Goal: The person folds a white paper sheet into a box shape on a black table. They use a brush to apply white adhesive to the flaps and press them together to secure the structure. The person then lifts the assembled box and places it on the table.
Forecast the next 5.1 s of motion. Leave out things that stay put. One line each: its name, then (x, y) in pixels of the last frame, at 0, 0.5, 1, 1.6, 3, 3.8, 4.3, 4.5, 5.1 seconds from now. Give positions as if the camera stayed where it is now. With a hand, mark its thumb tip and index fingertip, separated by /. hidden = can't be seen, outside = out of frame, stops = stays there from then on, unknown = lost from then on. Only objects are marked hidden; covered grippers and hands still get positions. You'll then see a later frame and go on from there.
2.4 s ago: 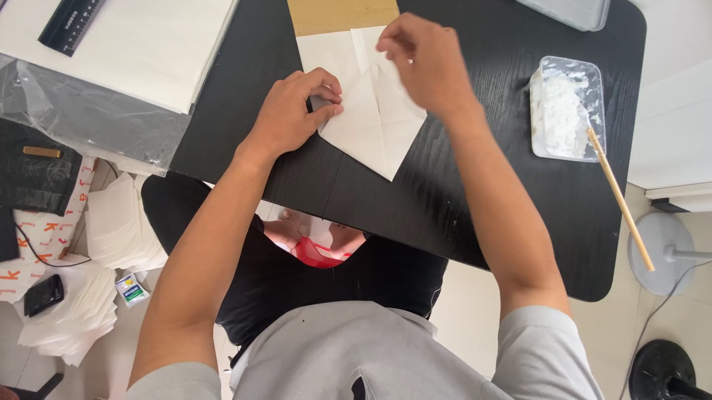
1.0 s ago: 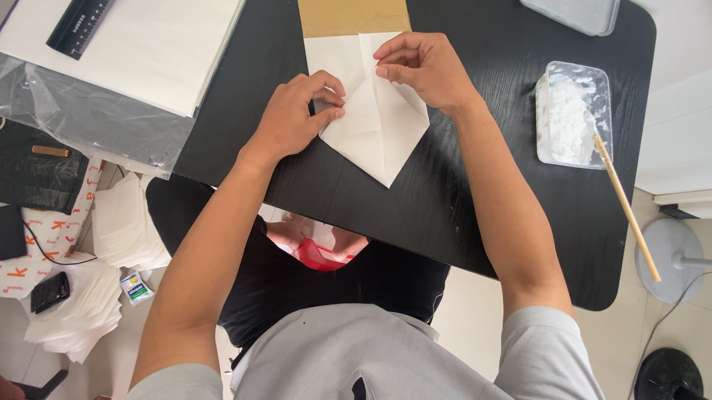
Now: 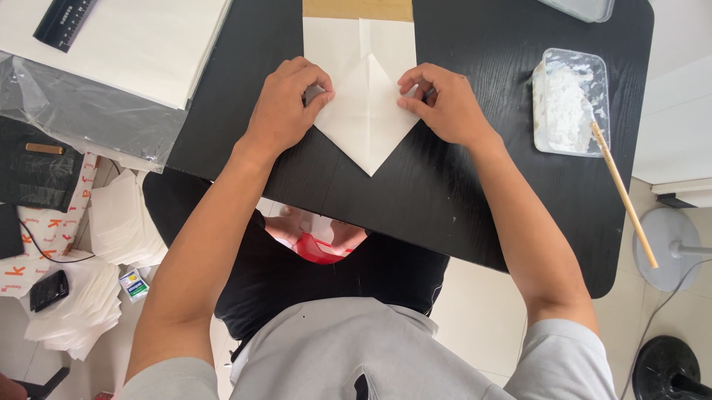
left hand: (328, 92)/(329, 94) (308, 127)/(317, 120) (334, 168)/(324, 129) (328, 164)/(327, 129) (312, 155)/(323, 130) (323, 161)/(330, 133) (328, 165)/(340, 148) (325, 163)/(327, 131) (323, 158)/(325, 128)
right hand: (402, 100)/(400, 90) (401, 101)/(403, 104) (401, 102)/(404, 104) (399, 112)/(397, 113) (416, 110)/(408, 116) (401, 110)/(404, 111) (400, 112)/(402, 111) (400, 113)/(403, 112) (369, 165)/(333, 134)

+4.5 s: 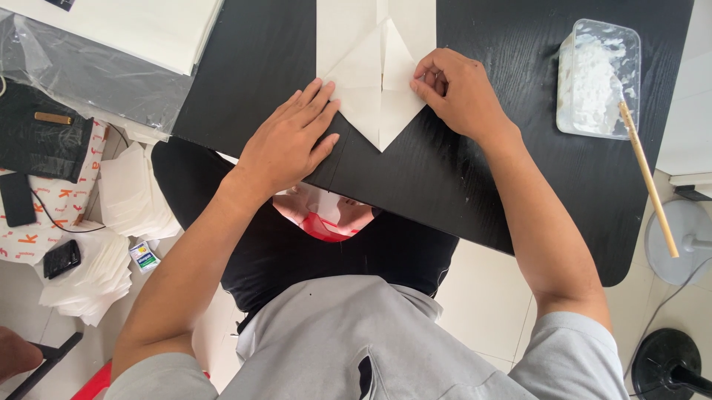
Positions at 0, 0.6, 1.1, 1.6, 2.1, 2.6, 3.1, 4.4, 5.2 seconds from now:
left hand: (335, 135)/(338, 101) (333, 130)/(335, 98) (326, 126)/(335, 98) (322, 126)/(335, 99) (325, 131)/(337, 103) (347, 151)/(351, 120) (368, 192)/(373, 145) (355, 57)/(359, 44) (353, 59)/(355, 56)
right hand: (416, 85)/(419, 83) (381, 139)/(344, 105) (376, 134)/(345, 114) (430, 84)/(424, 93) (419, 89)/(419, 91) (419, 91)/(420, 92) (420, 92)/(419, 92) (415, 83)/(422, 75) (416, 72)/(423, 65)

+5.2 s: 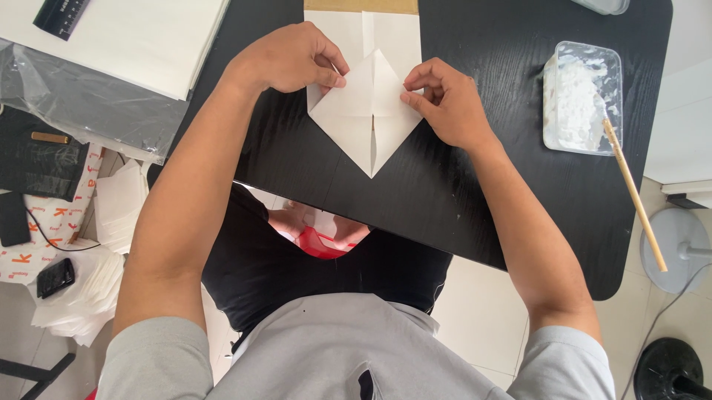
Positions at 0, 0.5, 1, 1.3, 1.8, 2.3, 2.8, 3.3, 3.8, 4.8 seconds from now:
left hand: (343, 83)/(346, 80) (342, 67)/(348, 66) (352, 50)/(358, 51) (365, 43)/(366, 45) (377, 37)/(372, 42) (353, 66)/(353, 51) (350, 76)/(347, 74) (344, 96)/(345, 86) (339, 70)/(341, 67) (341, 79)/(349, 74)
right hand: (405, 95)/(411, 88) (390, 67)/(389, 61) (382, 56)/(384, 58) (381, 57)/(384, 58) (382, 55)/(383, 58) (382, 69)/(391, 52) (381, 78)/(385, 71) (384, 98)/(378, 82) (385, 77)/(392, 66) (384, 80)/(382, 80)

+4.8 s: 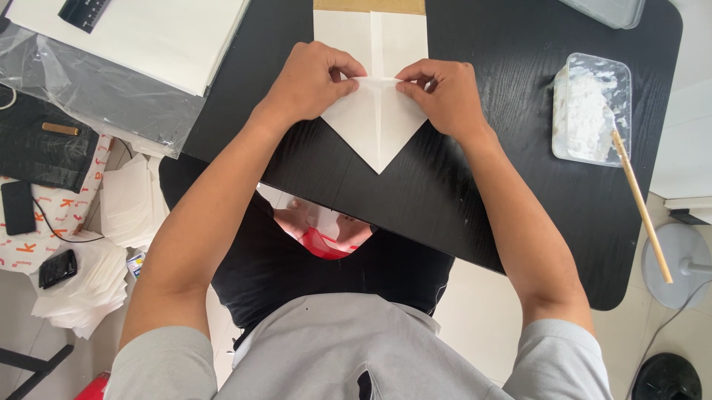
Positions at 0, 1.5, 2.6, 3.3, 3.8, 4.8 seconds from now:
white folded paper with brown cardboard insert: (375, 86) (375, 85) (375, 86) (377, 90) (386, 93) (393, 91)
wooden-handled glue brush: (641, 202) (641, 202) (641, 202) (641, 202) (641, 202) (699, 111)
left hand: (357, 82)/(365, 78) (350, 124)/(367, 125) (345, 129)/(373, 122) (343, 124)/(368, 130) (355, 95)/(349, 94) (356, 96)/(360, 99)
right hand: (399, 85)/(397, 84) (409, 122)/(383, 126) (427, 134)/(384, 122) (411, 114)/(401, 99) (438, 112)/(437, 86) outside/(711, 141)

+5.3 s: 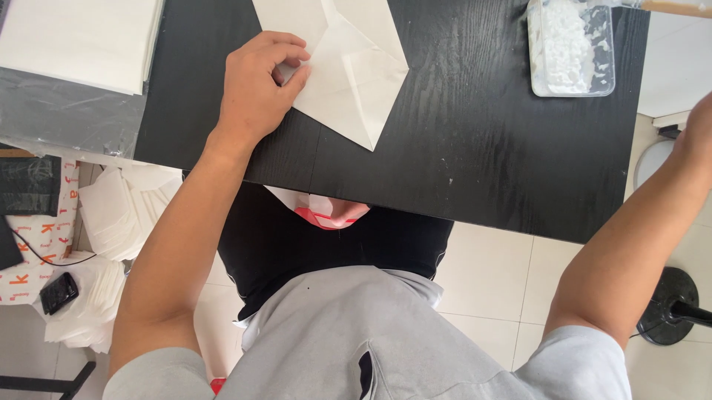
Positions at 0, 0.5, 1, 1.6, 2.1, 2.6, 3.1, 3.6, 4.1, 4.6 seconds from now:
white folded paper with brown cardboard insert: (345, 61) (343, 66) (337, 69) (334, 71) (337, 74) (342, 76) stops
wooden-handled glue brush: (628, 23) (568, 26) (495, 29) (458, 36) (442, 43) (441, 44) (447, 38) (427, 52) (451, 38) (438, 47)

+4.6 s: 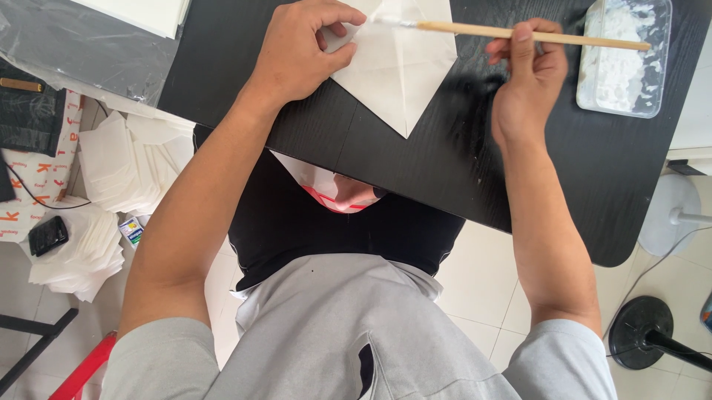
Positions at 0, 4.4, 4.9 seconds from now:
white folded paper with brown cardboard insert: (397, 53) (393, 34) (400, 40)

